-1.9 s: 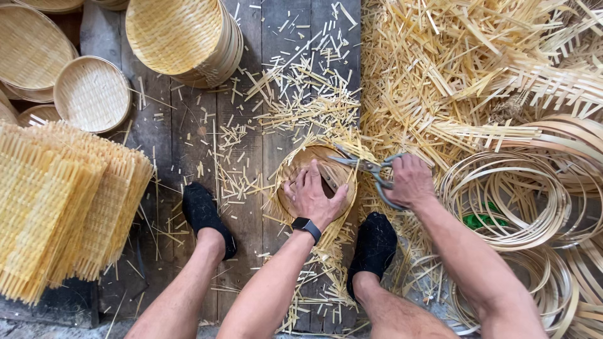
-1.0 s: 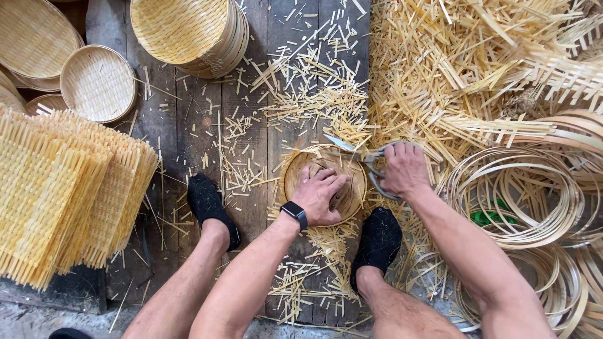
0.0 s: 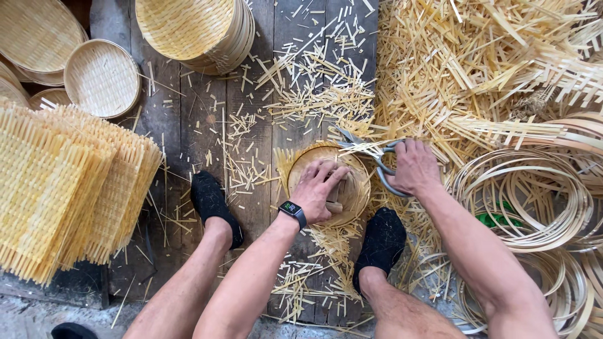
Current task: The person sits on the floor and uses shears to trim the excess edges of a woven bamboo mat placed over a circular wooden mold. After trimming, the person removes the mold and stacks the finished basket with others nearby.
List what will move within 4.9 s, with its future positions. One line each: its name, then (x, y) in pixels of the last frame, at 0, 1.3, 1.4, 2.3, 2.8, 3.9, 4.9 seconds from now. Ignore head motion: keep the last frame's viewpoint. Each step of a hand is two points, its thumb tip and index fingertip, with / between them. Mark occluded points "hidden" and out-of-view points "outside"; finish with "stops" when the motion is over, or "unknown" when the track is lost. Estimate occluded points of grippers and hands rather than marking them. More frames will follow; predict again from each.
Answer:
metal shears: (376, 155) (371, 161) (377, 165) (383, 160) (427, 146) stops
round wooden mold: (327, 185) (329, 184) (327, 185) (324, 189) (340, 185) (339, 185) (356, 186)
round woven bamboo basket: (327, 186) (329, 186) (327, 187) (324, 191) (340, 187) (340, 186) (355, 178)
left hand: (328, 214)/(350, 168) (351, 203)/(340, 164) (347, 204)/(342, 165) (327, 217)/(349, 201) (324, 157)/(315, 144) (303, 174)/(297, 173) (318, 204)/(315, 189)
right hand: (383, 170)/(405, 151) (388, 175)/(403, 164) (396, 166)/(405, 165) (401, 168)/(409, 168) (400, 172)/(411, 162) (373, 191)/(373, 192) (371, 192)/(360, 176)

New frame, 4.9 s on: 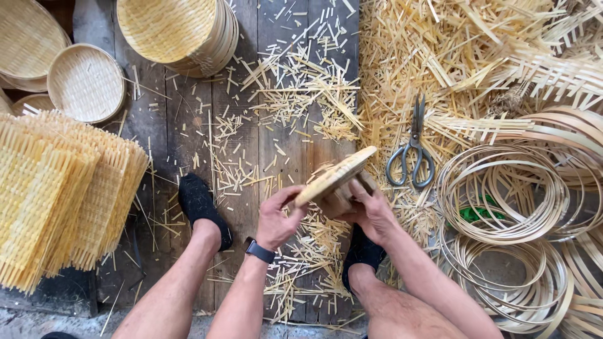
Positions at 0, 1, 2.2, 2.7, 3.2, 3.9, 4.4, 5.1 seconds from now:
round wooden mold: (339, 184) (384, 179) (396, 189) (318, 175) (321, 168) (321, 168) hidden hidden
round woven bamboo basket: (334, 175) (293, 168) (158, 12) (163, 15) stops
woven bamboo mat: hidden hidden hidden hidden outside (243, 200) (309, 178) (316, 169)
woven bamboo mat: hidden hidden hidden hidden hidden (5, 204) (128, 171) (128, 171)
left hand: (304, 202)/(300, 188) (258, 191)/(261, 186) (178, 60)/(185, 49) (282, 167)/(278, 157) (48, 211)/outside (273, 241)/(274, 223) (269, 190)/(235, 173) (277, 176)/(271, 169)
right hand: (354, 188)/(345, 173) (405, 191)/(393, 176) (418, 201)/(412, 183) (362, 169)/(342, 165) (368, 193)/(359, 193) (384, 176)/(359, 180) (359, 185)/(358, 177) (361, 176)/(368, 169)

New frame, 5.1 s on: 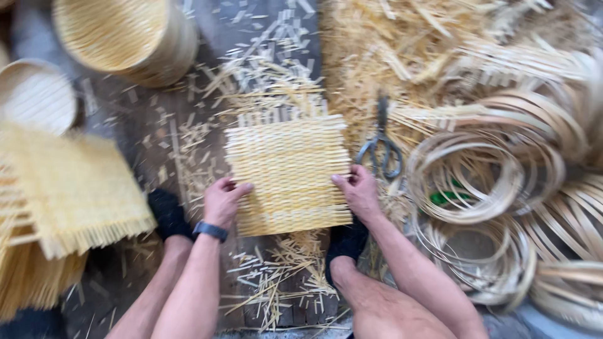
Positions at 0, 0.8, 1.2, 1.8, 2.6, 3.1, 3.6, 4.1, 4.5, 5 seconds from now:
woven bamboo mat: (289, 174) (289, 172) (289, 172) (289, 172) (289, 172) (289, 172) (289, 172) (289, 172) (293, 161) (286, 153)
thin bamboo hoop: hidden (504, 179) (580, 204) (325, 192) (287, 175) (290, 171) (295, 167) (292, 172) (295, 164) (290, 157)
left hand: (250, 186)/(244, 180) (222, 179)/(198, 167) (259, 171)/(253, 160) (236, 157)/(246, 177) (243, 181)/(236, 174) (249, 178)/(241, 174) (254, 177)/(246, 173) (251, 181)/(245, 178) (279, 125)/(277, 120) (278, 117)/(277, 118)
right hand: (334, 177)/(340, 169) (522, 183)/(527, 183) outside (390, 118)/(377, 155) (326, 166)/(329, 158) (329, 161)/(331, 155) (335, 157)/(339, 150) (331, 160)/(336, 155) (274, 215)/(266, 175) (285, 134)/(281, 114)

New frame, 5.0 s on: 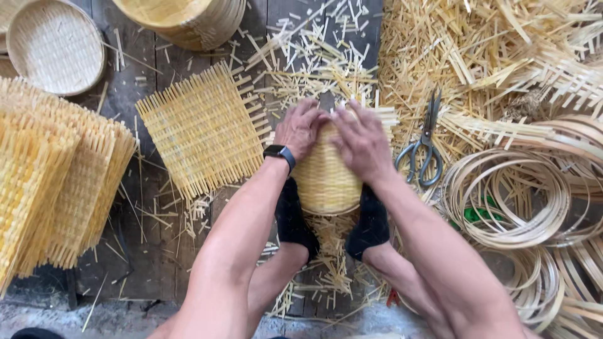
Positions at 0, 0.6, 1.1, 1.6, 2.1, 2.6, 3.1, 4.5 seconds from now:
metal shears: (425, 140) (425, 140) (425, 140) (425, 140) (417, 158) (433, 185) (392, 180) (397, 166)
round wooden mold: hidden hidden (328, 155) (320, 195) (333, 181) (339, 178) (329, 178) (338, 174)
woven bamboo mat: (330, 162) (327, 166) (327, 149) (322, 192) (334, 179) (341, 176) (331, 181) (338, 177)
thin bamboo hoop: (330, 164) (327, 169) (327, 149) (320, 195) (333, 182) (339, 178) (329, 179) (338, 175)
left hand: (326, 118)/(323, 117) (324, 112)/(316, 126) (334, 146)/(320, 115) (304, 236)/(298, 203) (349, 215)/(347, 168) (353, 217)/(362, 174) (365, 195)/(332, 156) (353, 202)/(358, 164)
right hand: (334, 141)/(336, 119) (359, 117)/(360, 148) (463, 125)/(472, 148) (410, 179)/(430, 171) (408, 184)/(425, 176) (413, 201)/(421, 203) (393, 199)/(411, 179) (411, 171)/(427, 171)

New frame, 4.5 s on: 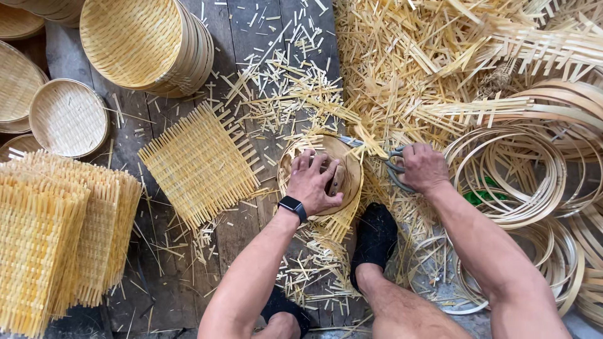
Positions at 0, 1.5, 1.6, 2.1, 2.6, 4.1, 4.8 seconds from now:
metal shears: (384, 156) (378, 157) (369, 156) (368, 153) (364, 152) (373, 158) (373, 160)
round wooden mold: (321, 174) (318, 183) (322, 185) (317, 180) (321, 182) (320, 184) (320, 188)
thin bamboo hoop: (321, 175) (318, 183) (322, 185) (317, 180) (321, 182) (320, 184) (320, 188)
left hand: (339, 198)/(337, 162) (336, 203)/(313, 157) (334, 207)/(324, 157) (348, 183)/(311, 154) (345, 203)/(339, 163) (334, 213)/(336, 167) (325, 224)/(342, 182)
right hand: (395, 159)/(411, 156) (384, 171)/(404, 151) (379, 170)/(399, 155) (378, 164)/(394, 150) (380, 163)/(394, 146) (393, 156)/(400, 151) (400, 163)/(402, 158)

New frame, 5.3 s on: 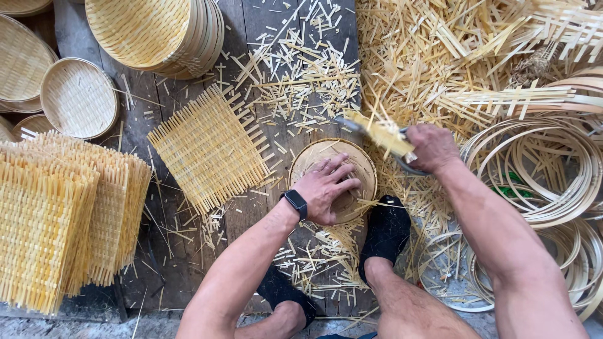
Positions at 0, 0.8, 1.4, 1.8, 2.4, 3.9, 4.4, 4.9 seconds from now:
metal shears: (388, 139) (416, 124) stops
round wooden mold: (333, 180) (342, 183) (335, 186) (335, 171) (327, 165) (411, 166) (408, 169) (421, 182)
woven bamboo mat: (333, 181) (342, 183) (335, 186) (335, 172) (327, 166) (311, 167) (314, 168) (274, 101)
thin bamboo hoop: (333, 180) (343, 182) (335, 185) (335, 171) (327, 165) (311, 167) (314, 168) (274, 101)
left hand: (334, 217)/(357, 183) (344, 137)/(335, 138) (298, 194)/(296, 193) (306, 197)/(313, 198) (307, 196)/(296, 179) (284, 140)/(281, 136) (367, 170)/(340, 150) (256, 153)/(264, 140)
right hand: (400, 143)/(417, 144) (371, 161)/(374, 162) (373, 189)/(376, 188) (376, 188)/(372, 185) (394, 165)/(391, 164) (430, 187)/(431, 151) (424, 191)/(426, 153) (441, 203)/(437, 177)

